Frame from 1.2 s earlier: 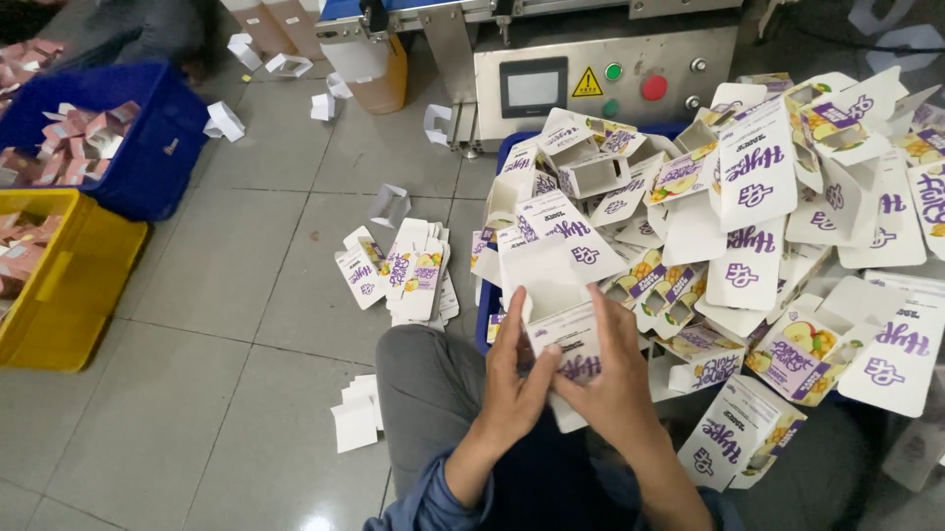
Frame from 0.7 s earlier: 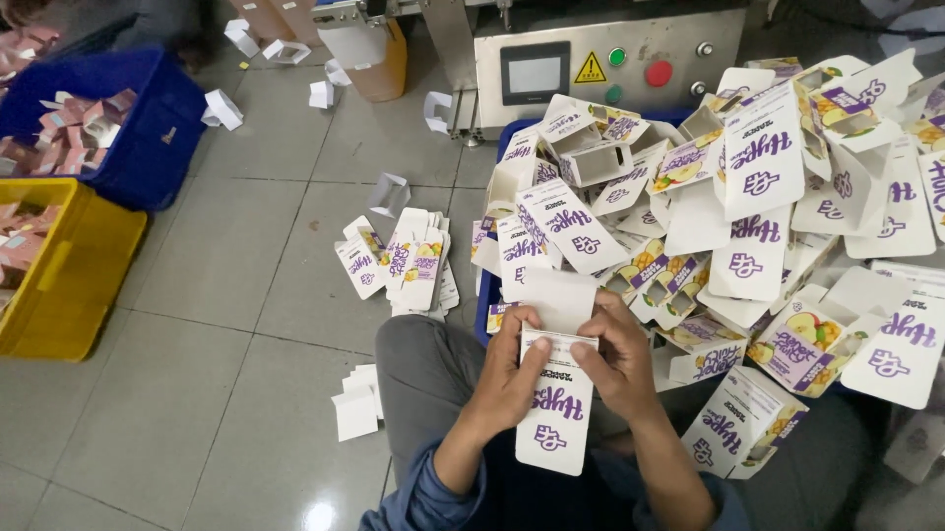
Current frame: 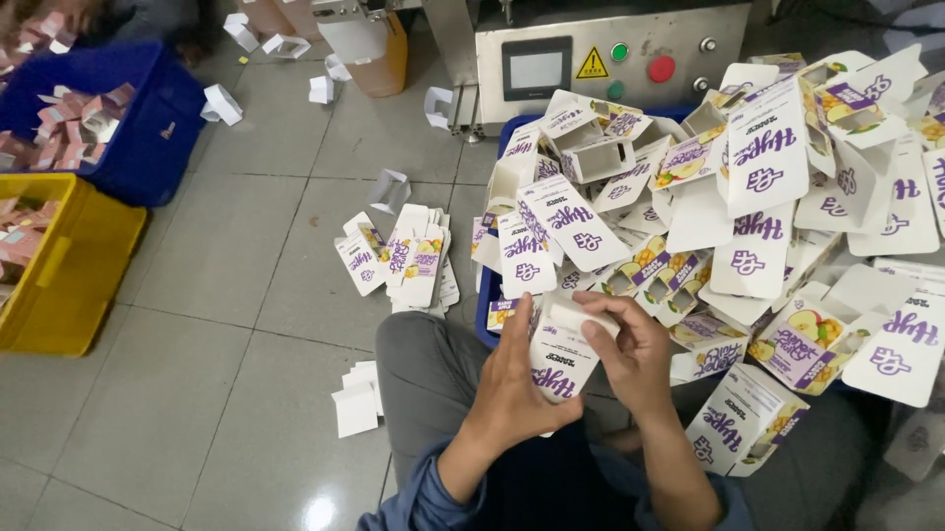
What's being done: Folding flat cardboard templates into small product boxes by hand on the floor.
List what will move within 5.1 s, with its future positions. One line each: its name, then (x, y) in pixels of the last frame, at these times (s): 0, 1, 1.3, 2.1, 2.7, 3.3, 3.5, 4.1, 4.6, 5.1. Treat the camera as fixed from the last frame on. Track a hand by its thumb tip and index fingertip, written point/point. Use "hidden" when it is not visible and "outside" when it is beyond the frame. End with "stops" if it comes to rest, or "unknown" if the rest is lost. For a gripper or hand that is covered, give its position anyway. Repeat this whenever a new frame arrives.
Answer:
white and purple Hype carton: (564, 354) (566, 357) (560, 365) (644, 335) (487, 84) (518, 116) (521, 117) (515, 127) stops
white and purple Hype carton: (416, 258) (416, 258) (416, 258) (416, 258) (416, 258) (416, 258) (416, 258) (416, 258) (408, 245) (393, 261)
left hand: (574, 396)/(525, 297) (578, 403)/(529, 301) (574, 407)/(519, 301) (565, 389)/(558, 355) (467, 132)/(463, 112) (519, 134)/(509, 134) (538, 144)/(523, 136) (425, 237)/(393, 229) (438, 287)/(388, 265) (432, 308)/(424, 299)
right hand: (588, 327)/(588, 309) (591, 341)/(581, 315) (570, 365)/(567, 332) (693, 364)/(720, 273) (835, 325)/(859, 295) (817, 317)/(836, 297) (810, 320)/(828, 298) (816, 321)/(820, 306) (793, 313)/(797, 295) (653, 325)/(663, 299)

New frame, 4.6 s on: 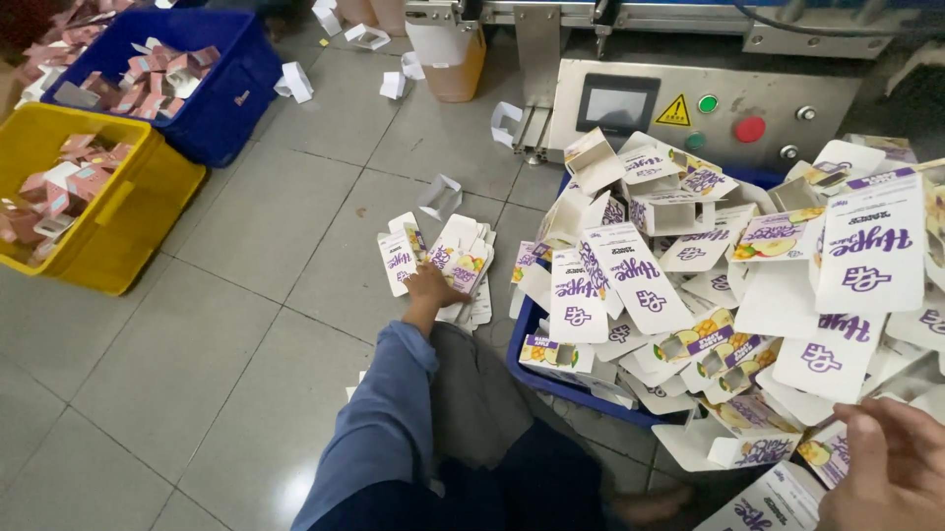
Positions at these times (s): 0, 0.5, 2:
white and purple Hype carton: (459, 261) (465, 296) (661, 460)
left hand: (471, 300)/(426, 268) (468, 326)/(461, 316) (608, 445)/(596, 337)
right hand: (868, 428)/(877, 411) (707, 404)/(724, 380) (649, 430)/(672, 356)

